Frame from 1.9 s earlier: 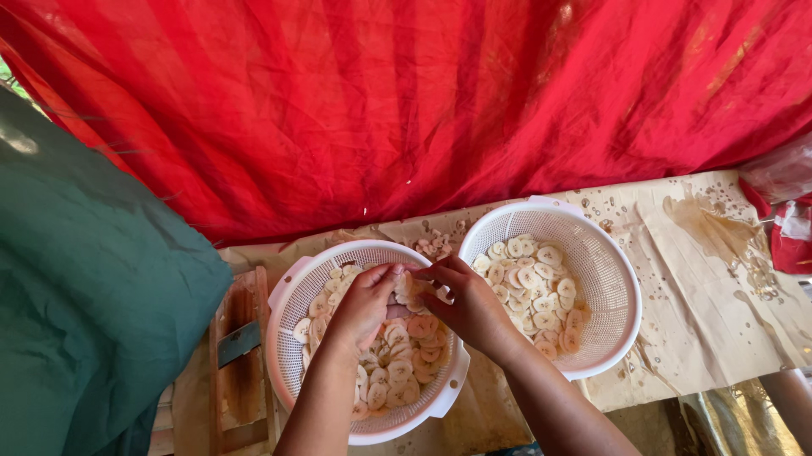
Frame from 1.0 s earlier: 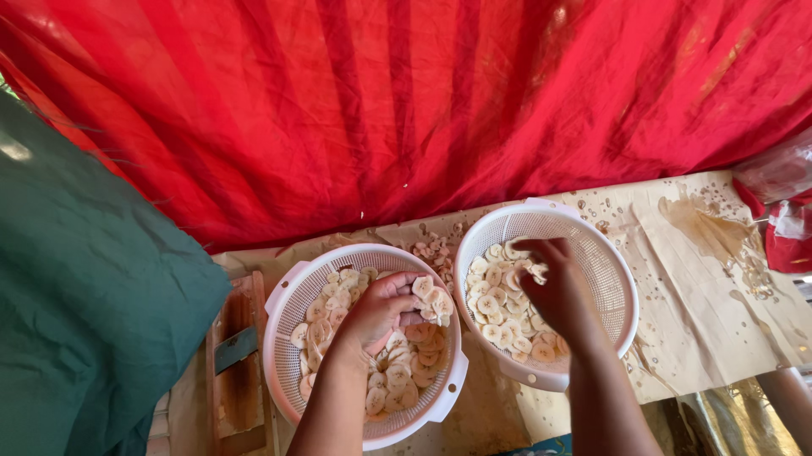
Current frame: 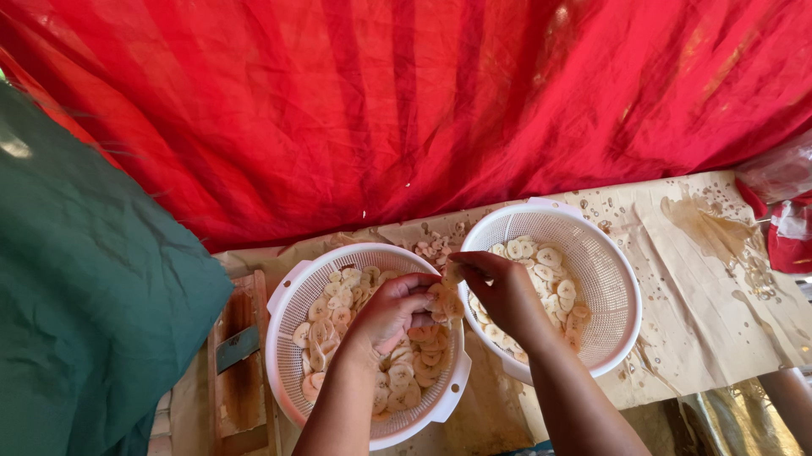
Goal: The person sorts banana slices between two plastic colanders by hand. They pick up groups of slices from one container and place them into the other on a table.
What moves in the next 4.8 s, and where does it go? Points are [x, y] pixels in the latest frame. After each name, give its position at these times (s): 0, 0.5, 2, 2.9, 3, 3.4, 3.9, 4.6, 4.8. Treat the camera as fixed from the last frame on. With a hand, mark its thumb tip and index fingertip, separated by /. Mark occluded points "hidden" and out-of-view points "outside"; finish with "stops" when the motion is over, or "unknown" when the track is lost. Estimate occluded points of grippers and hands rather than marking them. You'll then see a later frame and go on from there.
bunch of banana slices: [444, 299] [445, 299] [413, 270] [440, 277] [436, 277] [441, 278] [442, 284] [436, 274] [464, 281]
left hand: [431, 294]/[443, 282] [435, 299]/[445, 278] [401, 268]/[404, 253] [429, 284]/[428, 256] [425, 283]/[424, 255] [433, 286]/[433, 262] [431, 288]/[434, 267] [429, 278]/[430, 261] [452, 287]/[454, 273]
right hand: [463, 274]/[454, 259] [480, 285]/[475, 270] [500, 269]/[499, 258] [487, 259]/[482, 262] [496, 265]/[502, 252] [452, 293]/[442, 274] [505, 262]/[504, 255] [489, 276]/[484, 268] [490, 277]/[486, 268]

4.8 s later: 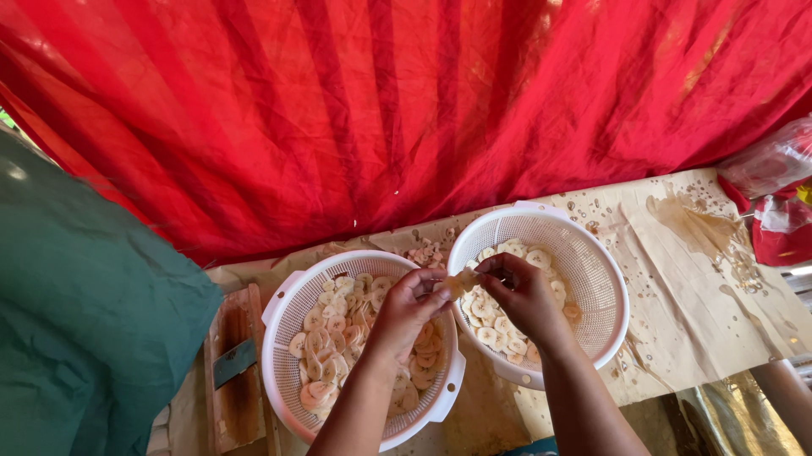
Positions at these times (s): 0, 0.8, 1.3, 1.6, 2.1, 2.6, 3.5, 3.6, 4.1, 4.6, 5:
bunch of banana slices: [457, 284] [479, 280] [479, 278] [478, 272] hidden hidden hidden hidden hidden hidden hidden
bunch of banana slices: hidden hidden hidden hidden hidden [395, 294] [399, 295] [401, 293] [410, 284] [404, 285] [401, 283]
left hand: [445, 290]/[446, 277] [473, 287]/[472, 283] [465, 279]/[465, 268] [471, 272]/[465, 259] [404, 275]/[414, 258] [406, 303]/[388, 284] [394, 302]/[403, 273] [393, 303]/[404, 267] [401, 301]/[417, 267] [402, 293]/[410, 265] [411, 291]/[415, 273]
right hand: [481, 278]/[478, 270] [488, 285]/[484, 274] [494, 277]/[493, 263] [515, 265]/[515, 257] [554, 268]/[544, 258] [486, 284]/[478, 279] [434, 275]/[427, 266] [452, 267]/[445, 259] [431, 300]/[432, 277] [491, 290]/[482, 276] [425, 302]/[421, 282]

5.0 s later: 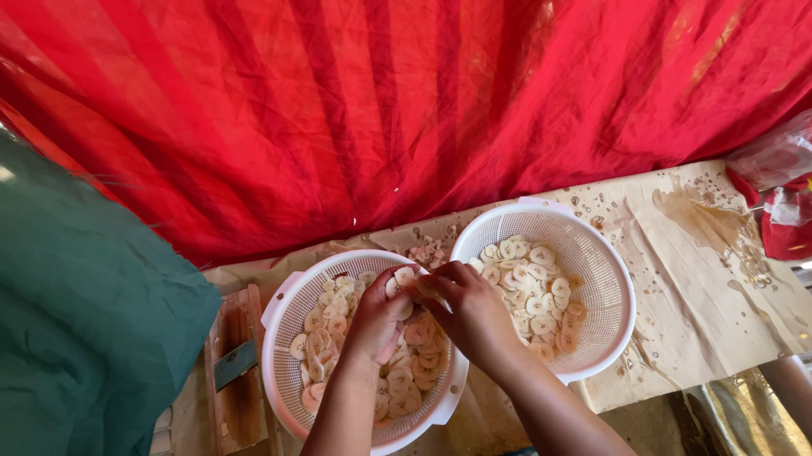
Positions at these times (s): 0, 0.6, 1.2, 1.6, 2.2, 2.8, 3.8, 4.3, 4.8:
bunch of banana slices: [402, 282] [403, 285] [404, 287] [400, 292] [398, 287] [391, 281] [383, 274] stops
left hand: [412, 291]/[416, 272] [418, 290]/[417, 271] [406, 288]/[413, 271] [404, 296]/[412, 274] [412, 298]/[414, 273] [393, 290]/[403, 261] [394, 278]/[393, 257] [404, 281]/[396, 255] [400, 285]/[396, 258]
right hand: [427, 303]/[423, 282] [466, 267]/[460, 257] [433, 298]/[428, 284] [427, 313]/[419, 291] [422, 307]/[421, 282] [485, 275]/[481, 266] [425, 252]/[428, 247] [408, 277]/[402, 267] [439, 261]/[433, 253]

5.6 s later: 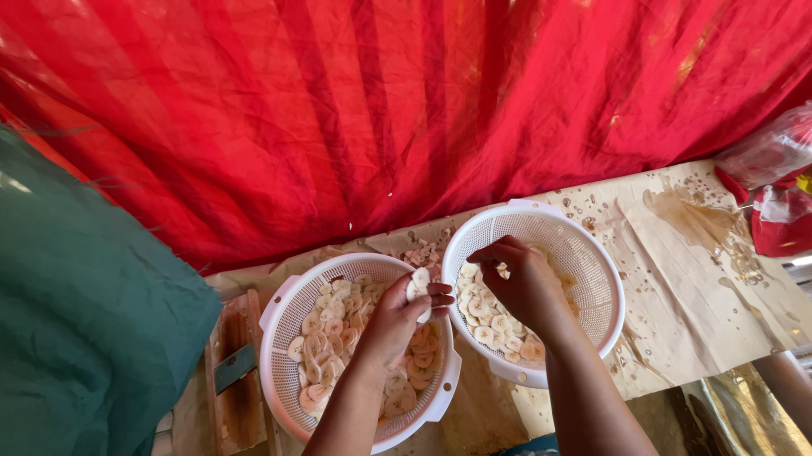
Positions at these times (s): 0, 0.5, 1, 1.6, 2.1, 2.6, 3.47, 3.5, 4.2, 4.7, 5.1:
bunch of banana slices: [419, 289] [430, 300] [449, 312] [425, 303] hidden hidden hidden hidden hidden hidden hidden
bunch of banana slices: hidden hidden hidden hidden hidden hidden [414, 292] [414, 293] [448, 298] hidden hidden
left hand: [428, 294]/[434, 272] [432, 314]/[447, 275] [446, 308]/[447, 270] [415, 279]/[431, 255] [404, 253]/[435, 245] [391, 345]/[385, 326] [410, 309]/[416, 295] [412, 309]/[418, 293] [437, 299]/[442, 287] [414, 348]/[422, 328] [408, 312]/[413, 304]
right hand: [476, 268]/[472, 256] [479, 277]/[472, 266] [456, 300]/[449, 289] [486, 297]/[481, 278] [444, 320]/[435, 295] [528, 262]/[517, 250] [417, 320]/[411, 295] [418, 319]/[412, 294] [448, 300]/[443, 283] [515, 263]/[512, 259] [449, 302]/[442, 286]

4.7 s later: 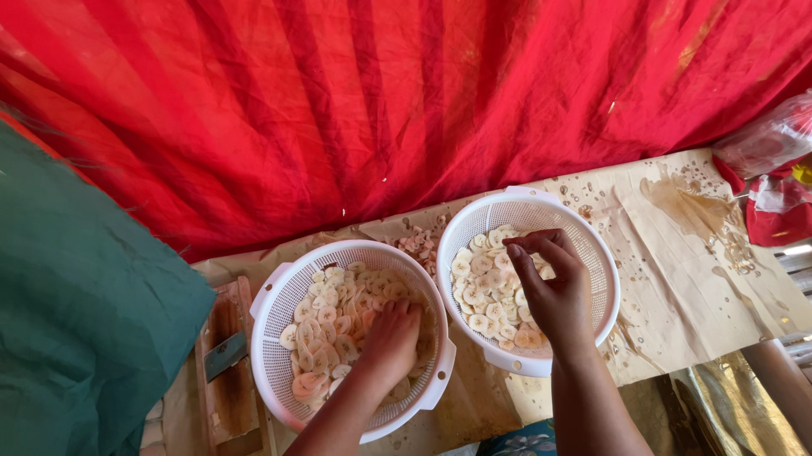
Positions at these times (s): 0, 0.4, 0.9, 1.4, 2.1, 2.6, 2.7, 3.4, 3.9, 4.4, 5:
bunch of banana slices: hidden [406, 295] [400, 288] [404, 283] [429, 289] [423, 293] [419, 286] [429, 292] [439, 290] [436, 293] [466, 265]
left hand: [407, 336]/[415, 316] [401, 300]/[406, 292] [389, 290]/[395, 281] [390, 288]/[394, 274] [421, 287]/[425, 278] [425, 280]/[428, 270] [412, 288]/[416, 260] [428, 292]/[419, 256] [435, 295]/[426, 253] [428, 292]/[427, 255] [457, 262]/[449, 223]
right hand: [510, 251]/[507, 247] [443, 290]/[435, 274] [413, 307]/[415, 293] [506, 253]/[500, 237] [469, 283]/[462, 262] [466, 282]/[462, 271] [485, 266]/[484, 260] [439, 302]/[433, 276] [474, 273]/[472, 259] [475, 282]/[474, 265] [478, 277]/[479, 252]

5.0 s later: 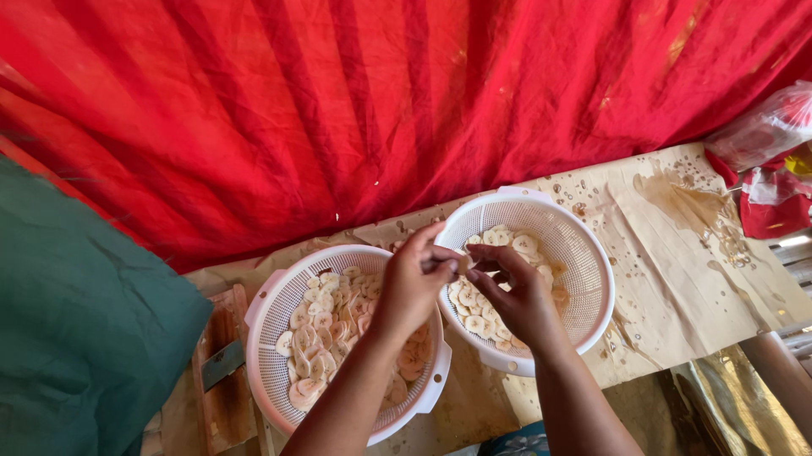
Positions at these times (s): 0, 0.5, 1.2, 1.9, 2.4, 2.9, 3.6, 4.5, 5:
bunch of banana slices: hidden hidden [381, 300] [424, 263] [423, 256] [431, 259] [426, 257] [424, 256] [415, 253]
left hand: [453, 262]/[444, 224] [380, 332]/[390, 300] [387, 311]/[396, 295] [410, 267]/[427, 251] [417, 270]/[429, 250] [430, 272]/[433, 249] [427, 275]/[435, 253] [425, 270]/[437, 250] [435, 278]/[424, 243]
right hand: [474, 276]/[475, 252] [504, 257]/[492, 251] [421, 298]/[409, 283] [456, 274]/[453, 264] [436, 282]/[430, 261] [445, 277]/[445, 255] [449, 283]/[444, 260] [454, 283]/[449, 263] [470, 288]/[462, 269]

